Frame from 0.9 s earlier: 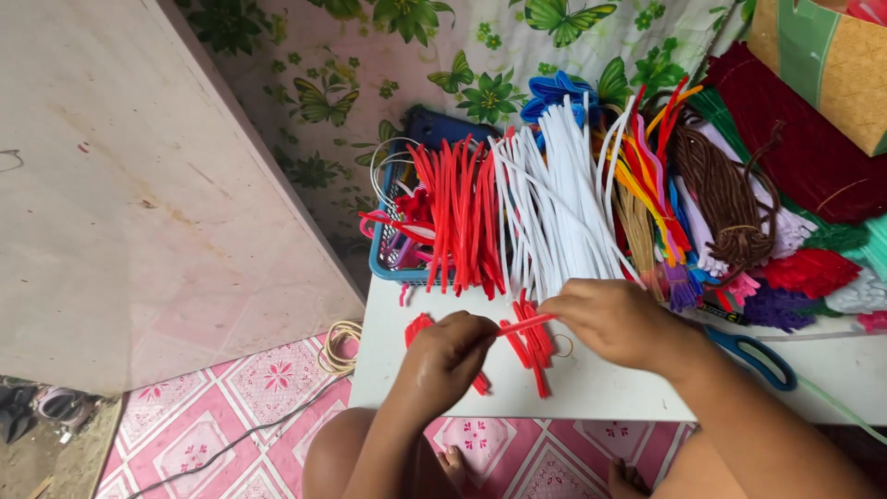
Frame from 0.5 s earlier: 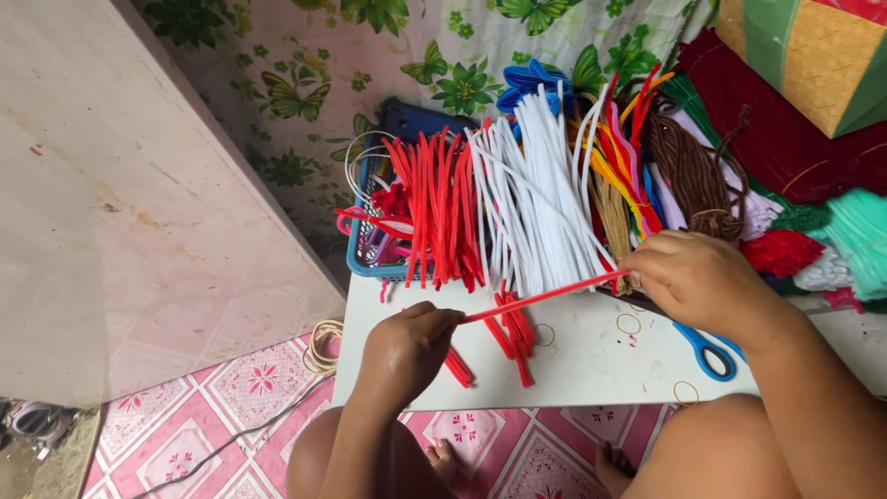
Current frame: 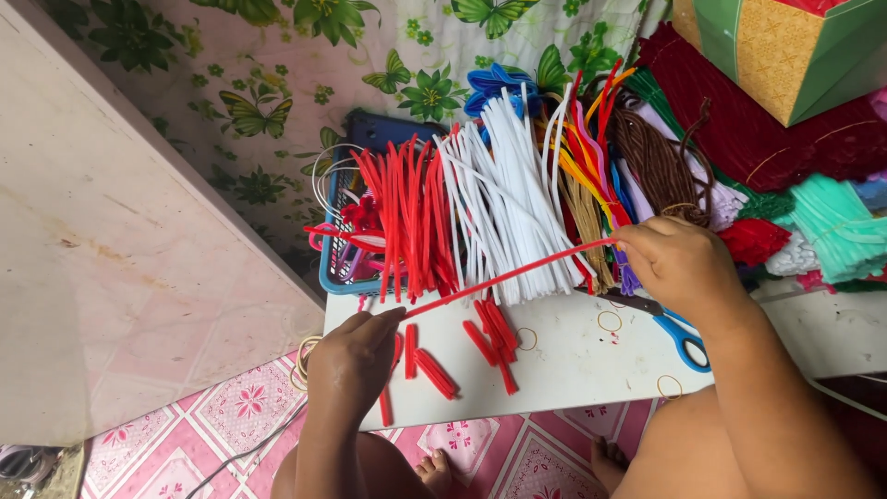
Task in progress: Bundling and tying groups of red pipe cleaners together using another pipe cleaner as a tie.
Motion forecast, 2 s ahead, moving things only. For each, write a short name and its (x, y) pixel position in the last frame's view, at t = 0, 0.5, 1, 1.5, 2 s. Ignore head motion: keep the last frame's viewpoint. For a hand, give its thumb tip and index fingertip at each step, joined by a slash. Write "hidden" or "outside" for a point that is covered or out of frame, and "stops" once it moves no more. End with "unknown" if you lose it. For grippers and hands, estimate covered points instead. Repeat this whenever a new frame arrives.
long red pipe cleaner: (510, 274) (475, 224) (415, 286) (388, 290) (431, 332)
left hand: (392, 326)/(401, 312) (457, 320)/(461, 312) (504, 338)/(498, 330) (500, 346)/(495, 339) (395, 322)/(395, 307)
right hand: (628, 241)/(616, 232) (548, 294)/(546, 291) (505, 341)/(504, 339) (505, 344)/(506, 364) (506, 355)/(511, 373)

